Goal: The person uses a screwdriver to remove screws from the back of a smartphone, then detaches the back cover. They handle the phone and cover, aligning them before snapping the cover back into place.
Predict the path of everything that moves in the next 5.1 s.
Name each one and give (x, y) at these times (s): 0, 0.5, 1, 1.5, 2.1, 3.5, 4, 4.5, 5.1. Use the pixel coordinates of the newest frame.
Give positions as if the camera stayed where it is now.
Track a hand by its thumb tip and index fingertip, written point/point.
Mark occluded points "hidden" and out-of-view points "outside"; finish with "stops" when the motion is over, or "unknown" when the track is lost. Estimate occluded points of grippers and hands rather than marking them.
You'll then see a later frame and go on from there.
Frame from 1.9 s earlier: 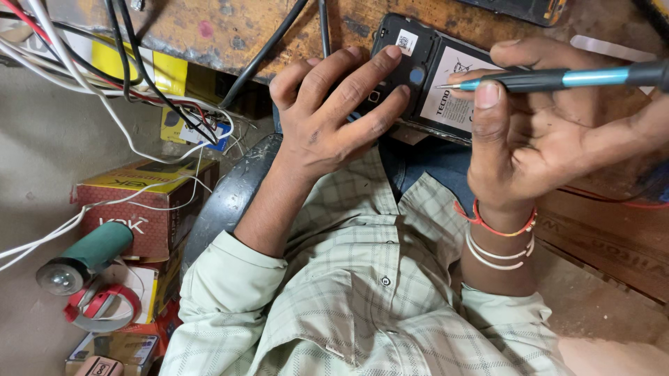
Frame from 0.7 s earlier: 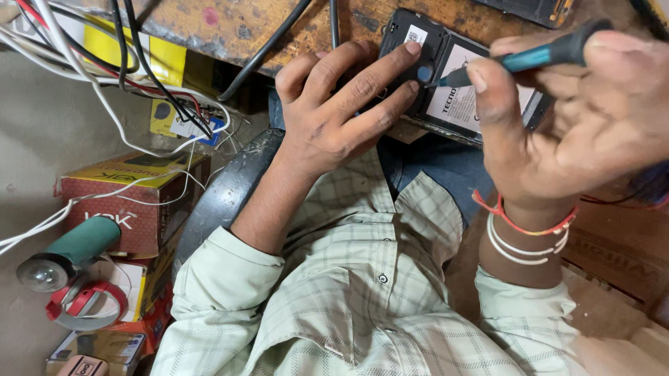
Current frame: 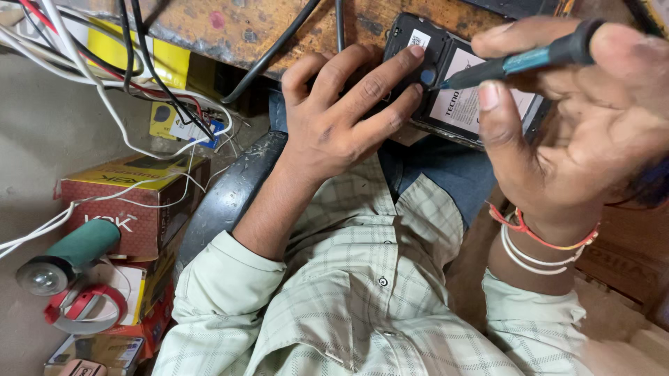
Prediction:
black and teal precision screwdriver: (520, 63) (509, 63) (510, 61) (531, 63) (520, 69) hidden outside outside outside
left hand: (393, 100)/(409, 88) (391, 102)/(409, 88) (392, 102)/(414, 90) (394, 109)/(416, 91) (381, 111)/(409, 96) (402, 103)/(431, 88) (405, 94)/(434, 74) (405, 82)/(439, 65) (407, 80)/(438, 66)
right hand: (477, 91)/(634, 45) (469, 85)/(605, 40) (473, 80)/(601, 50) (477, 90)/(611, 55) (485, 100)/outside unknown

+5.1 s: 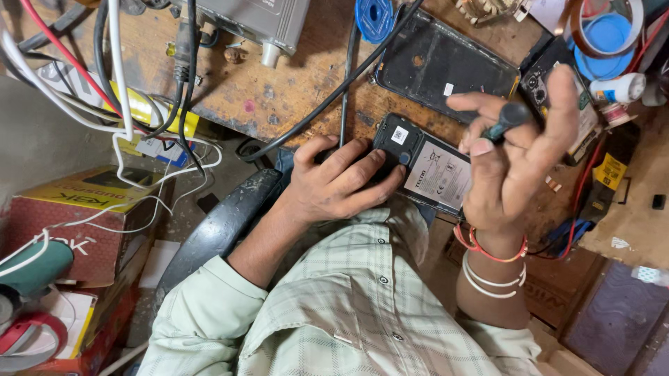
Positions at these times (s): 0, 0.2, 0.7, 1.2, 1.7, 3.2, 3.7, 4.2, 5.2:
black and teal precision screwdriver: (500, 126) (522, 133) (465, 114) (458, 121) (454, 101) (445, 100) hidden hidden (494, 122)
left hand: (380, 172)/(401, 169) (383, 172)/(403, 166) (379, 170)/(403, 162) (374, 168)/(401, 162) (374, 172)/(400, 163) (374, 170)/(404, 163) (379, 173)/(400, 164) (377, 175)/(401, 165) (372, 169)/(372, 170)
right hand: (475, 135)/(561, 80) (497, 145)/(599, 121) (443, 110)/(522, 109) (440, 111)/(512, 105) (434, 109)/(516, 109) (417, 125)/(495, 104) (438, 59)/(463, 62) unknown

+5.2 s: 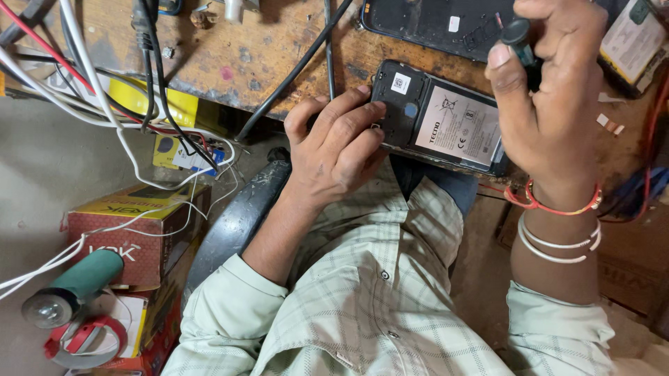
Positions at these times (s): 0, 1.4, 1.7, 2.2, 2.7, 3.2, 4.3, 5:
black and teal precision screwdriver: (523, 50) (432, 100) (444, 110) (443, 115) (502, 83) (482, 101) (495, 75) (469, 75)
left hand: (380, 133)/(376, 133) (380, 138)/(388, 139) (380, 138)/(389, 140) (380, 135)/(385, 140) (379, 133)/(387, 137) stops
right hand: (498, 51)/(529, 26) (411, 89)/(427, 36) (427, 105)/(448, 46) (421, 117)/(451, 52) (467, 91)/(514, 45) (459, 108)/(526, 56) (475, 72)/(576, 47) (441, 64)/(526, 56)

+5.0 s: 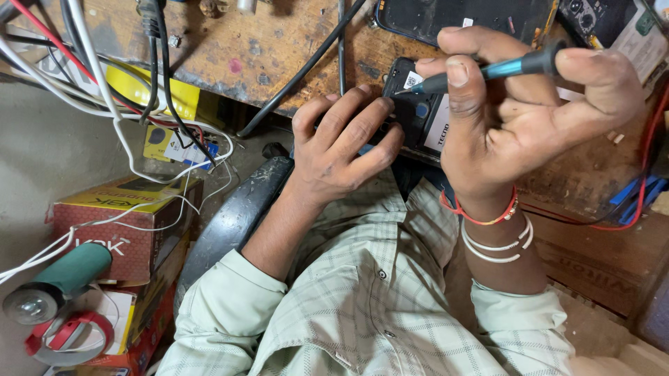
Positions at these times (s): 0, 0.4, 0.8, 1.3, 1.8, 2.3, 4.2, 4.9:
black and teal precision screwdriver: (491, 71) (496, 66) (490, 68) (465, 59) (467, 53) (459, 60) (528, 5) (415, 146)
left hand: (386, 131)/(396, 130) (385, 130)/(397, 129) (384, 127)/(396, 129) (386, 130)/(395, 130) (387, 133)/(395, 130) (387, 136)/(396, 129) (384, 128)/(395, 129) (383, 131)/(379, 130)
right hand: (460, 59)/(554, 53) (467, 54)/(554, 50) (458, 58)/(556, 48) (455, 73)/(545, 41) (440, 70)/(543, 34) (436, 94)/(534, 44) (522, 23)/outside (430, 126)/(445, 94)

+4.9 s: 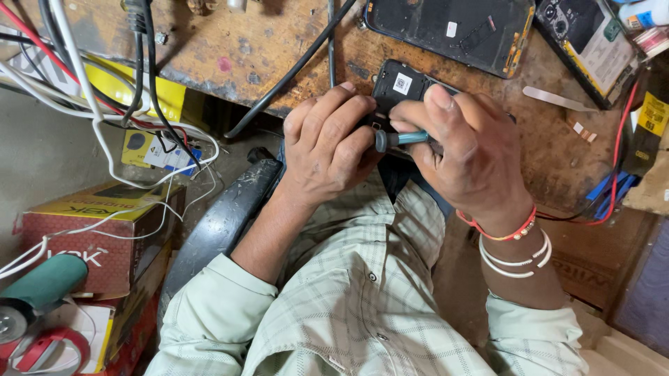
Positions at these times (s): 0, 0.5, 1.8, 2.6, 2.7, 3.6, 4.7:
black and teal precision screwdriver: (408, 138) (447, 118) (439, 125) (466, 112) (486, 108) (474, 105) (448, 92)
left hand: (374, 128)/(370, 126) (375, 134)/(389, 110) (369, 126)/(392, 112) (363, 124)/(387, 106) (369, 126)/(378, 111) (370, 128)/(376, 116) (375, 136)/(368, 138)
right hand: (420, 121)/(438, 82) (429, 121)/(504, 49) (417, 126)/(488, 57) (452, 117)/(471, 81) (465, 117)/(484, 92) (446, 113)/(554, 97) (413, 123)/(507, 91)

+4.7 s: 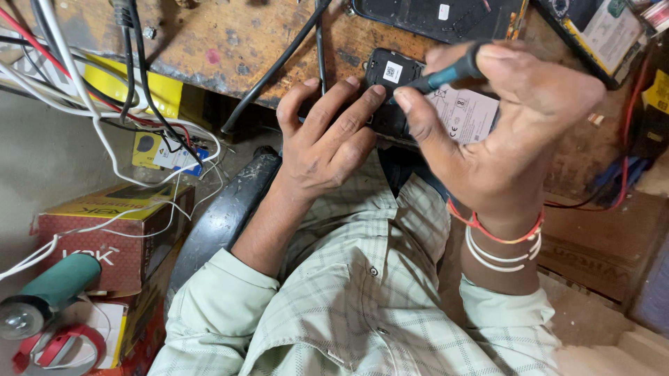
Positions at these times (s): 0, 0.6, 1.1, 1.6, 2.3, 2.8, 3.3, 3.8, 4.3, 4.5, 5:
black and teal precision screwdriver: (437, 78) (440, 73) (436, 79) (455, 39) outside (462, 28) (449, 62) (480, 35) (445, 66) (402, 101) (379, 116)
left hand: (371, 128)/(362, 131) (365, 122)/(360, 131) (368, 122)/(361, 129) (371, 120)/(364, 129) (383, 122)/(364, 128) (385, 125)/(364, 130) (371, 122)/(361, 129) (379, 122)/(353, 128) (374, 132)/(369, 137) stops
right hand: (404, 113)/(494, 73) (412, 109)/(509, 67) (420, 101)/(504, 66) (526, 1)/(554, 4) (477, 23)/outside unknown

